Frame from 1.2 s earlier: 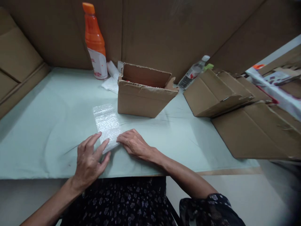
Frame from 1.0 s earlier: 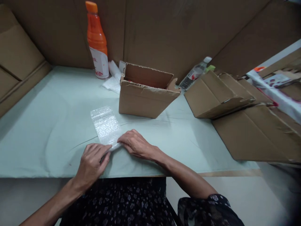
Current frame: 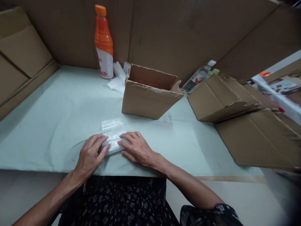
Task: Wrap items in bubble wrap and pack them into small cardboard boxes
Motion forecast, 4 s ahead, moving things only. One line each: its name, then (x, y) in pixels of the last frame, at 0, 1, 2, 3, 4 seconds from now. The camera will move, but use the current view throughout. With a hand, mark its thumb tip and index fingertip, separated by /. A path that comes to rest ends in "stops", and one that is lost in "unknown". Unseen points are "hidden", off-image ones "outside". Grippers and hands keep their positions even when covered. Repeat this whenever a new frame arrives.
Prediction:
bubble wrap sheet: (113, 136) (116, 136) (132, 135) (145, 104) hidden
small cardboard box with red packets: (149, 95) (149, 95) (149, 95) (149, 95) (165, 100)
left hand: (108, 145)/(109, 139) (106, 143)/(105, 136) (127, 140)/(126, 135) (131, 112)/(138, 111) (145, 114)/(142, 98)
right hand: (121, 150)/(118, 144) (122, 139)/(118, 134) (135, 140)/(132, 135) (155, 104)/(153, 106) (176, 112)/(178, 108)

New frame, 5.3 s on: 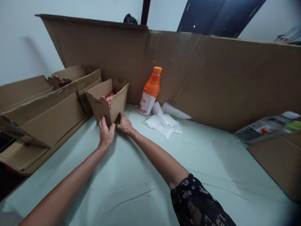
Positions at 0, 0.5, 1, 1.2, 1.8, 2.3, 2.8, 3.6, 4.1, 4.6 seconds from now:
small cardboard box with white carton: (280, 163) (280, 163) (280, 163) (280, 163) (280, 163) (280, 163) (285, 163) (198, 171) (206, 165) (217, 173)
right hand: (116, 124)/(118, 113) (113, 123)/(116, 113) (114, 121)/(117, 109) (113, 121)/(116, 110) (125, 156)/(124, 145) (176, 218)/(166, 199) outside outside (289, 206)/(255, 192) (276, 205)/(260, 179)

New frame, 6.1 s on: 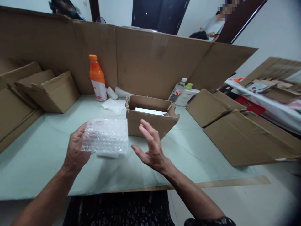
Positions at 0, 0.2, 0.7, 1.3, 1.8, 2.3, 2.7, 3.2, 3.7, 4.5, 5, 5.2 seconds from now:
bubble wrap sheet: (106, 136) (116, 145) (99, 114) (100, 140) (101, 134) (99, 133) (101, 139) (101, 141) (103, 140) (103, 147) (107, 147) (106, 148)
left hand: (97, 130)/(100, 125) (104, 140)/(108, 129) (106, 150)/(105, 148) (97, 166)/(95, 152) (93, 153)/(89, 143) (95, 161)/(99, 151) (95, 154)/(98, 149) (96, 158)/(99, 151) (96, 159)/(99, 152) (96, 157)/(100, 149) (101, 148)/(102, 143) (100, 149)/(101, 139)
right hand: (135, 143)/(139, 126) (120, 139)/(116, 129) (101, 94)/(94, 91) (119, 148)/(110, 139) (107, 142)/(107, 137) (106, 153)/(104, 152) (110, 154)/(108, 150) (110, 155)/(107, 148) (109, 154)/(106, 150) (110, 157)/(106, 151) (111, 149)/(111, 139) (110, 150)/(112, 143)

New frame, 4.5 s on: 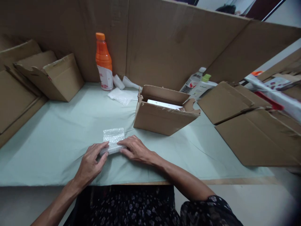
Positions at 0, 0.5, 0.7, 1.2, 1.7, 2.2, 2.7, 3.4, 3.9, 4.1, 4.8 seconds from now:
bubble wrap sheet: (113, 141) (116, 141) (115, 141) (116, 142) (115, 145) (116, 147) (114, 149) (118, 150) (147, 144) (189, 108) (149, 100)
left hand: (106, 151)/(110, 144) (110, 142)/(110, 136) (109, 142)/(110, 132) (109, 143)/(110, 132) (110, 144)/(110, 133) (110, 145)/(111, 143) (110, 145)/(112, 144) (113, 145)/(115, 144) (132, 123)/(129, 114) (138, 124)/(135, 114) (138, 130)/(138, 117)
right hand: (120, 151)/(116, 144) (121, 143)/(120, 133) (120, 143)/(121, 136) (119, 143)/(120, 131) (119, 148)/(117, 136) (119, 145)/(119, 143) (120, 152)/(114, 144) (124, 152)/(117, 146) (155, 148)/(147, 140) (201, 113)/(195, 102) (156, 96)/(147, 101)

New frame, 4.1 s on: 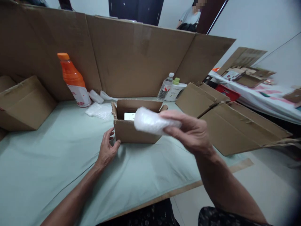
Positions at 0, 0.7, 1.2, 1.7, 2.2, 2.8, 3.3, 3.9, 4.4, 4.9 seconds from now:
small cardboard box with white carton: (139, 126) (139, 125) (137, 125) (138, 126) (138, 125) (138, 124) (138, 125) (141, 122) (144, 136) (103, 142)
bubble wrap sheet: (153, 122) (121, 114) (118, 115) (118, 115) (118, 115) (119, 119) stops
left hand: (119, 139)/(115, 128) (120, 144)/(118, 131) (120, 145)/(118, 131) (120, 145)/(118, 131) (120, 145)/(118, 131) (120, 144)/(118, 131) (120, 144)/(118, 131) (121, 136)/(114, 123) (123, 157)/(114, 142) (83, 170)/(67, 150)
right hand: (164, 126)/(157, 115) (128, 109)/(120, 115) (120, 115)/(115, 113) (119, 116)/(113, 114) (125, 117)/(117, 116) (120, 124)/(121, 124) unknown

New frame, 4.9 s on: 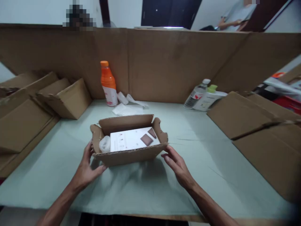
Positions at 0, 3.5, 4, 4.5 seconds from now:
small cardboard box with white carton: (129, 142) (36, 136) stops
right hand: (165, 154)/(160, 142) (102, 155)/(101, 157) (103, 156)/(102, 159) (120, 157)/(116, 155)

